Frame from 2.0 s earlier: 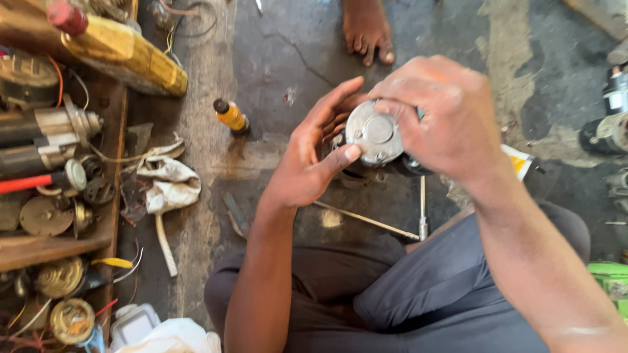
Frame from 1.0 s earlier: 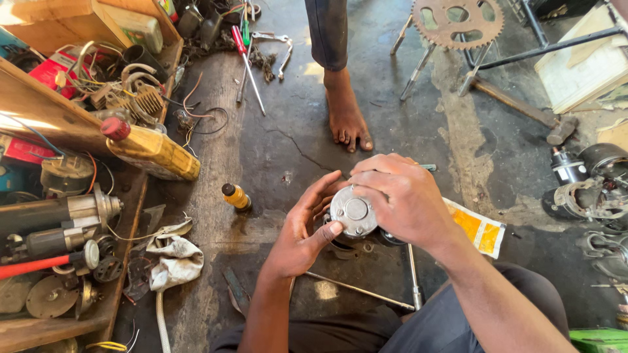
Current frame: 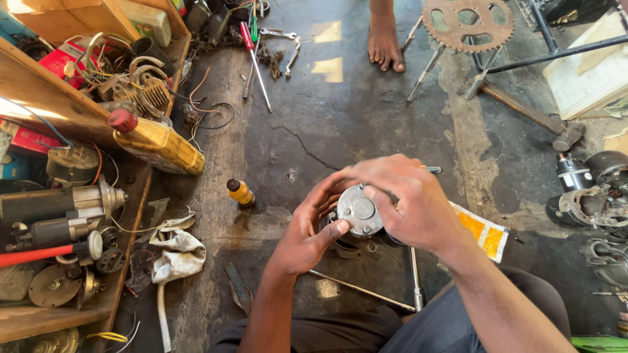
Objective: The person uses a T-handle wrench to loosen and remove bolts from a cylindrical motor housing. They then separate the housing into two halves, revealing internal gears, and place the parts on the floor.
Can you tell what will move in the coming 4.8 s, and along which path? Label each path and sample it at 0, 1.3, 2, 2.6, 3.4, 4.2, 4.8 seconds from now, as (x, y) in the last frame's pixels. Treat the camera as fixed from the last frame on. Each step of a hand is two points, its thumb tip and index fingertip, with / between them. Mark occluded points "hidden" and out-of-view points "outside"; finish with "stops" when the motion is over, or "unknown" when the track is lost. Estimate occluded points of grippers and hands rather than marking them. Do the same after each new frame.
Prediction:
right hand: (367, 191)/(355, 176) (364, 188)/(354, 154) (360, 194)/(356, 148) (356, 191)/(361, 182) (368, 193)/(351, 187) (361, 191)/(344, 158) (366, 192)/(359, 176)

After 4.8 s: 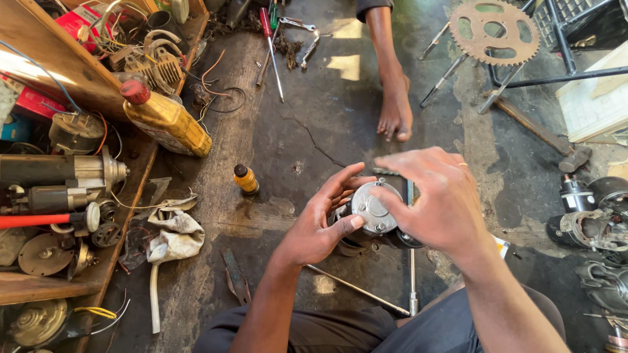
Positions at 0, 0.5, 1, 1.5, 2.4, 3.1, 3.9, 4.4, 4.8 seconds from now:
cylindrical motor housing with silver end cap: (376, 208) (376, 208) (373, 209) (374, 212) (371, 207) (373, 201) (368, 196) stops
long steel through bolt: (380, 181) (378, 179) (374, 176) (387, 180) (438, 147) hidden hidden hidden hidden
long steel through bolt: (380, 227) (380, 227) (380, 227) (380, 227) (380, 227) (380, 227) (374, 221) stops
right hand: (387, 188)/(382, 171) (393, 189)/(366, 181) (378, 187)/(381, 173) (387, 175)/(379, 160) (467, 131)/(464, 132) (428, 156)/(423, 155) (385, 233)/(369, 227) (383, 232)/(367, 218) (384, 239)/(362, 222)

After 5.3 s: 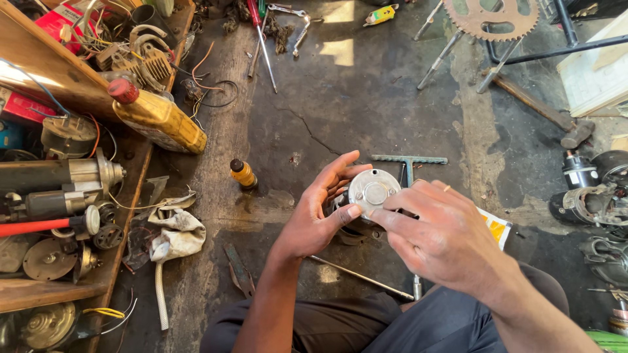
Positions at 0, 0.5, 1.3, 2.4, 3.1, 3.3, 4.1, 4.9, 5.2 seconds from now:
long steel through bolt: (377, 212) (379, 214) (380, 217) (382, 219) (463, 170) (498, 141) (520, 128) (397, 173) (404, 171)
left hand: (361, 208)/(353, 154) (362, 208)/(354, 154) (363, 209)/(356, 154) (364, 211)/(356, 155) (360, 209)/(355, 156) (358, 208)/(352, 155) (358, 206)/(347, 155) (361, 208)/(349, 153) (387, 245)/(363, 158)
right hand: (392, 231)/(373, 215) (384, 229)/(374, 212) (394, 230)/(375, 211) (388, 226)/(389, 218) (537, 133)/(542, 125) (554, 113)/(555, 116) (525, 137)/(521, 137) (398, 172)/(398, 169) (412, 148)/(406, 138)

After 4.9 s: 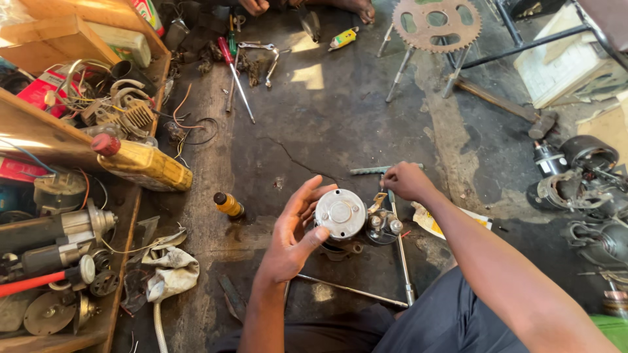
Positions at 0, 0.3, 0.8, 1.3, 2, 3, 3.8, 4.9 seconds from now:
starter gear housing with solenoid: (369, 232) (369, 232) (381, 242) (375, 222) (375, 217) (386, 225) (379, 217) (377, 219)
left hand: (329, 230)/(318, 177) (361, 262)/(332, 179) (360, 249)/(346, 195) (363, 238)/(334, 207) (359, 237)/(324, 211) (359, 230)/(328, 212) (368, 237)/(333, 214) (365, 235)/(329, 211)
right hand: (382, 183)/(382, 180) (387, 160)/(381, 151) (367, 258)/(376, 214) (366, 242)/(360, 213) (370, 245)/(357, 213) (366, 249)/(364, 218) (363, 243)/(363, 206) (364, 246)/(363, 212)

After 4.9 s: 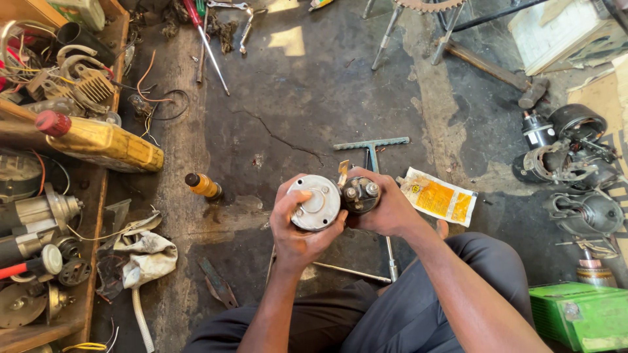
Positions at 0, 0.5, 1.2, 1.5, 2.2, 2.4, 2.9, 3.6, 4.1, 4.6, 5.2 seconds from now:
cylindrical motor housing with silver end cap: (313, 203) (320, 206) (317, 204) (320, 206) (318, 203) (318, 204) (303, 197) (250, 192) (258, 201) (253, 207) (254, 248)
starter gear housing with solenoid: (356, 197) (362, 198) (358, 198) (359, 199) (360, 197) (360, 198) (355, 198) (340, 203) (338, 205) stops
left hand: (345, 214)/(305, 191) (350, 217)/(316, 196) (350, 216)/(312, 194) (353, 218)/(315, 195) (353, 216)/(312, 192) (352, 217)/(313, 193) (342, 210)/(293, 184) (227, 179)/(235, 168) (228, 182)/(247, 179) (220, 199)/(242, 188) (226, 249)/(243, 234)

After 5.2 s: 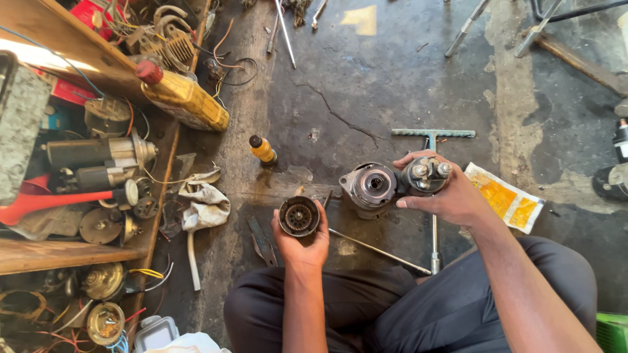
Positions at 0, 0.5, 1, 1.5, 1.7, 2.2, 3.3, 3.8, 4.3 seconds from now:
cylindrical motor housing with silver end cap: (299, 217) (315, 225) (313, 230) (297, 222) (299, 218) (297, 219) (290, 217) stops
left hand: (275, 212)/(292, 201) (287, 215)/(307, 206) (289, 211)/(313, 208) (275, 209)/(288, 215) (279, 210)/(288, 216) (277, 207)/(287, 216) (254, 226)/(247, 223) stops
right hand: (400, 207)/(401, 166) (446, 213)/(451, 186) (324, 260)/(310, 202) (288, 244)/(289, 203) (291, 241)/(294, 199) (292, 243)/(293, 201) (333, 265)/(318, 229) (359, 289)/(333, 261) (360, 288)/(336, 264)

